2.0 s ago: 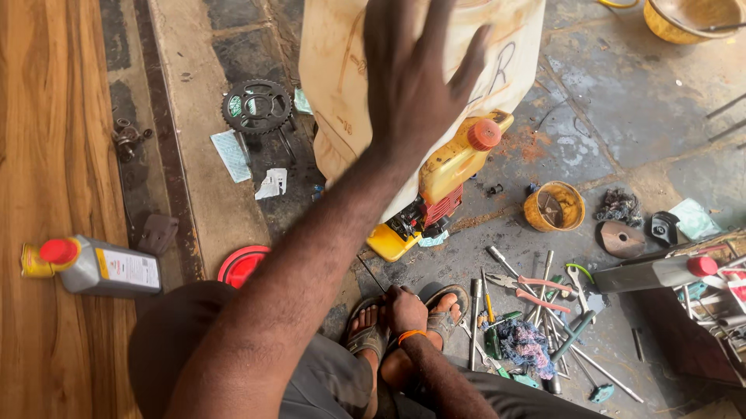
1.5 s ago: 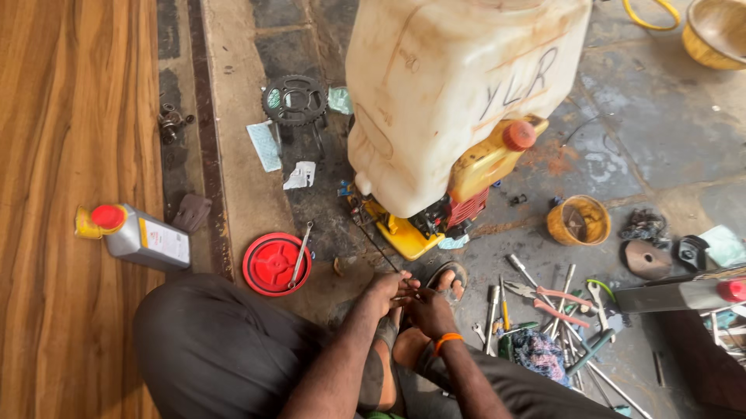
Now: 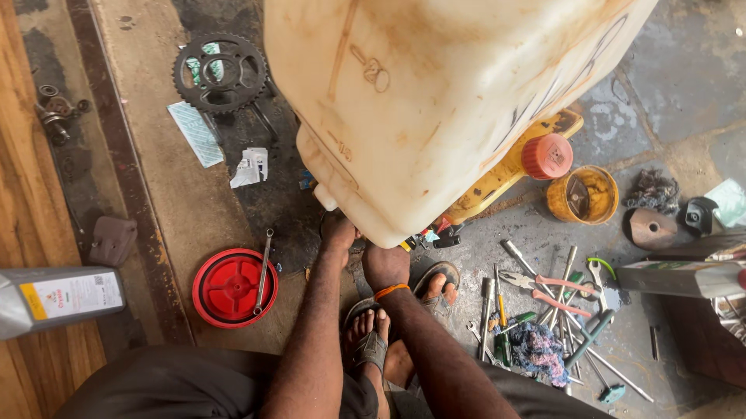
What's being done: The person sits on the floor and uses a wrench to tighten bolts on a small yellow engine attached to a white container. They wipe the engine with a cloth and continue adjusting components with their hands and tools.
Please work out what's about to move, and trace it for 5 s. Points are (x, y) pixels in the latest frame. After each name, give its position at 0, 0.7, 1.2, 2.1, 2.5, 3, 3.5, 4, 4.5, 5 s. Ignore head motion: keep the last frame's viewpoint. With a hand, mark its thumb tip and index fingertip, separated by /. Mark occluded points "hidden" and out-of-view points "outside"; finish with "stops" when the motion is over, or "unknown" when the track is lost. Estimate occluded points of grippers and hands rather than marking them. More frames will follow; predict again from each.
left hand: (362, 201)/(361, 210) (394, 239)/(406, 244) (385, 231)/(389, 231) (382, 172)/(386, 154) (385, 181)/(396, 169) (393, 179)/(399, 168) (396, 184)/(396, 173) (396, 190)/(399, 183) (391, 197)/(390, 195) (391, 197)/(390, 193)
right hand: (373, 248)/(374, 248) (409, 284)/(409, 270) (429, 280)/(419, 241) (428, 273)/(421, 228) (490, 385)/(497, 356) (488, 384)/(491, 356) (482, 381)/(486, 352) (484, 382)/(488, 356) (476, 379)/(481, 350) (477, 378)/(481, 350)

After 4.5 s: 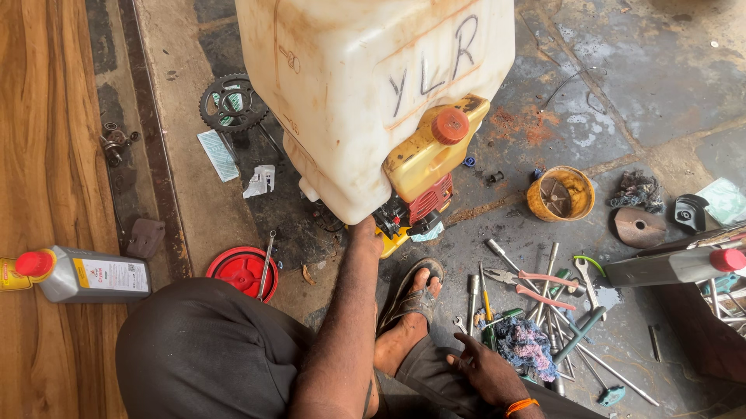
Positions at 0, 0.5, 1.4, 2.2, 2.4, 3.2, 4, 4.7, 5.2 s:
small silver open-end spanner: (460, 326) (460, 326) (460, 326) (460, 326) (460, 326) (460, 326) hidden hidden (380, 287)
left hand: (362, 187)/(365, 190) (360, 186)/(365, 188) (389, 215)/(367, 204) (361, 193)/(355, 202) (369, 194)/(368, 200) (339, 226)/(347, 229) (275, 288)/(309, 287) (298, 328)/(318, 342) (366, 274)/(377, 302)
right hand: (449, 358)/(458, 336) (450, 358)/(459, 336) (448, 350)/(457, 331) (446, 353)/(456, 337) (445, 355)/(454, 339) (451, 396)/(468, 363) (445, 316)/(444, 318) (447, 322)/(454, 323) (385, 290)/(389, 281)

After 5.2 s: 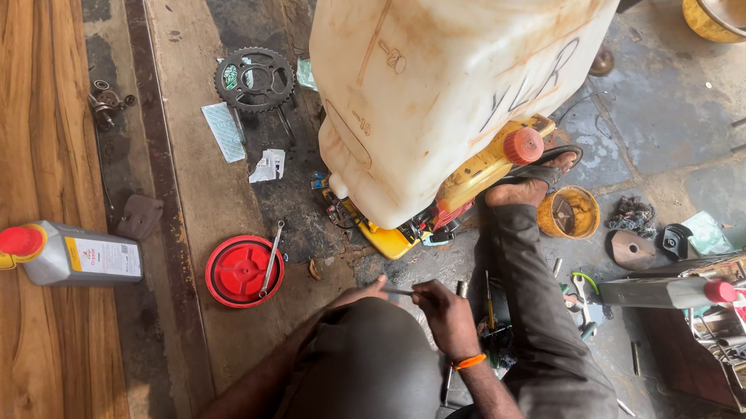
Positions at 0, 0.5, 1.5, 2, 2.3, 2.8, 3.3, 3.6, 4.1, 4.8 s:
left hand: (385, 277)/(391, 305) (339, 216)/(347, 214) (361, 224)/(358, 220) (348, 217)/(359, 218) (354, 215)/(360, 213) (354, 217)/(359, 210) (358, 214)/(365, 207) (362, 215)/(366, 214) (356, 213)/(359, 213) (350, 214)/(357, 212)
right hand: (414, 298)/(418, 289) (445, 275)/(450, 262) (392, 244)/(398, 243) (384, 238)/(384, 242) (386, 240)/(386, 245) (392, 260)/(392, 258) (397, 259)/(400, 259) (399, 263)/(401, 261) (392, 249)/(391, 253) (385, 239)/(396, 245)

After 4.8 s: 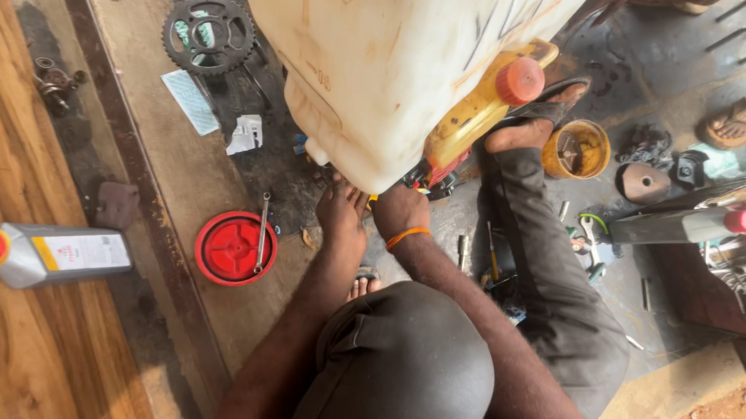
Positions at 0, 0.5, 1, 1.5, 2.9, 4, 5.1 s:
left hand: (333, 180)/(343, 177) (332, 181)/(341, 176) (351, 177)/(356, 173) (360, 186)/(362, 181) (345, 181)/(357, 179) (365, 187)/(375, 187) (368, 179)/(366, 186)
right hand: (374, 202)/(388, 207) (382, 206)/(384, 212) (395, 222)/(395, 222) (386, 225)/(390, 227) (395, 219)/(397, 220) (400, 222)/(406, 222) (410, 229)/(408, 226)

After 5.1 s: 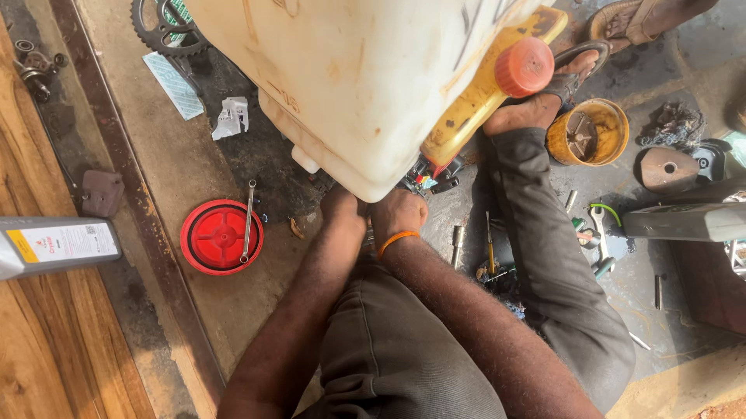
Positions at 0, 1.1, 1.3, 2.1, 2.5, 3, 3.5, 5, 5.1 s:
small silver open-end spanner: hidden hidden hidden hidden hidden (431, 274) (457, 264) stops
left hand: (355, 167)/(355, 174) (362, 166)/(357, 174) (357, 167)/(356, 173) (335, 153)/(345, 154) (324, 193)/(345, 190) (367, 173)/(369, 168) (375, 157)/(374, 158) (375, 161)/(379, 163) (374, 159)/(379, 162)
right hand: (397, 223)/(395, 219) (386, 218)/(390, 216) (383, 213)/(386, 213) (382, 213)/(381, 214) (387, 198)/(389, 198) (442, 276)/(445, 268) (458, 282)/(475, 274) (452, 268)/(462, 267) (449, 271)/(457, 269)

